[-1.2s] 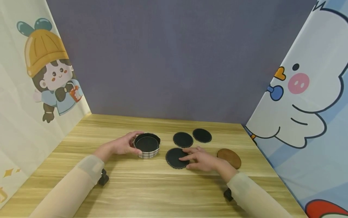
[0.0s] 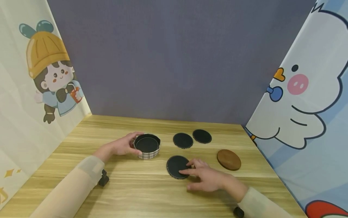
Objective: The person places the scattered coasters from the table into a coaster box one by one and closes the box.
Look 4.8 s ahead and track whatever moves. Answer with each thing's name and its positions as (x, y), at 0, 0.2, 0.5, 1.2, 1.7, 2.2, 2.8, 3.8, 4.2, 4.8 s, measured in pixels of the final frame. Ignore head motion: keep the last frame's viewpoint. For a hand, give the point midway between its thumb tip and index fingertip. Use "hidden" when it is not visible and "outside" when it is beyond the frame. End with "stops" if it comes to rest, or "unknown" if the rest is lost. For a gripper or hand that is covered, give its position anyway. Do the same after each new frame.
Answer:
round black coaster: (178, 167) (179, 167) (179, 167) (178, 167) (178, 167) (178, 167) (179, 167) (171, 153) (164, 147) (153, 144)
right hand: (184, 181) (184, 178) (182, 170) (178, 169) (178, 169) (177, 170) (178, 170) (170, 154) (163, 148) (152, 144)

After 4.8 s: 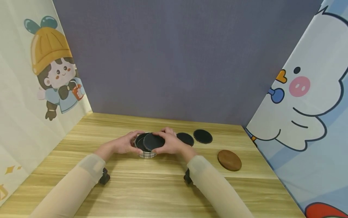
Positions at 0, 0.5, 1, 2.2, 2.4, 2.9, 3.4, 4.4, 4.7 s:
right hand: (153, 143) (147, 143) (147, 143) (159, 142) (165, 142) (180, 143) (191, 142) (182, 142) (182, 144)

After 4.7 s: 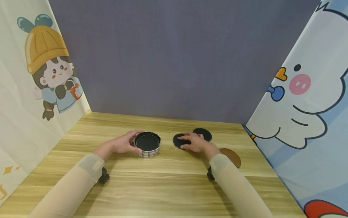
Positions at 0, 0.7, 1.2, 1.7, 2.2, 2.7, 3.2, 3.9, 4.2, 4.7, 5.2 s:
round black coaster: (182, 141) (184, 152) (186, 158) (186, 163) (184, 166) (183, 167) (183, 166) (181, 160) (178, 155) (170, 148) (160, 143)
right hand: (181, 143) (183, 154) (186, 161) (187, 166) (185, 168) (181, 169) (181, 169) (179, 161) (176, 156) (169, 149) (159, 144)

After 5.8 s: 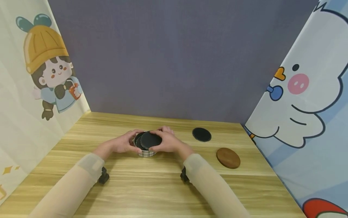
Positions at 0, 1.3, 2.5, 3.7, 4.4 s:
right hand: (150, 141) (145, 143) (154, 144) (186, 142) (201, 134)

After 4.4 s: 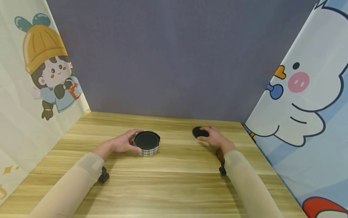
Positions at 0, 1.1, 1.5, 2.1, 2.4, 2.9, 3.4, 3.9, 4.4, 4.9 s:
round black coaster: (200, 133) (199, 133) (198, 136) (195, 141) (192, 146) (188, 151) (186, 154) (183, 155) stops
right hand: (201, 133) (199, 135) (198, 139) (194, 145) (191, 149) (188, 155) (186, 157) (184, 158) stops

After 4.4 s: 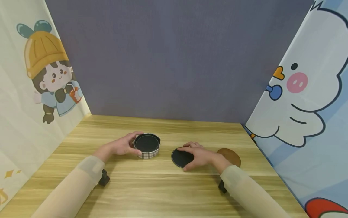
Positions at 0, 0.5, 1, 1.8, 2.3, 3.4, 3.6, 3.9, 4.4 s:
round black coaster: (182, 157) (182, 158) (181, 154) (168, 147) (158, 144) (147, 142) stops
right hand: (182, 160) (182, 161) (180, 157) (166, 149) (156, 146) (147, 143) stops

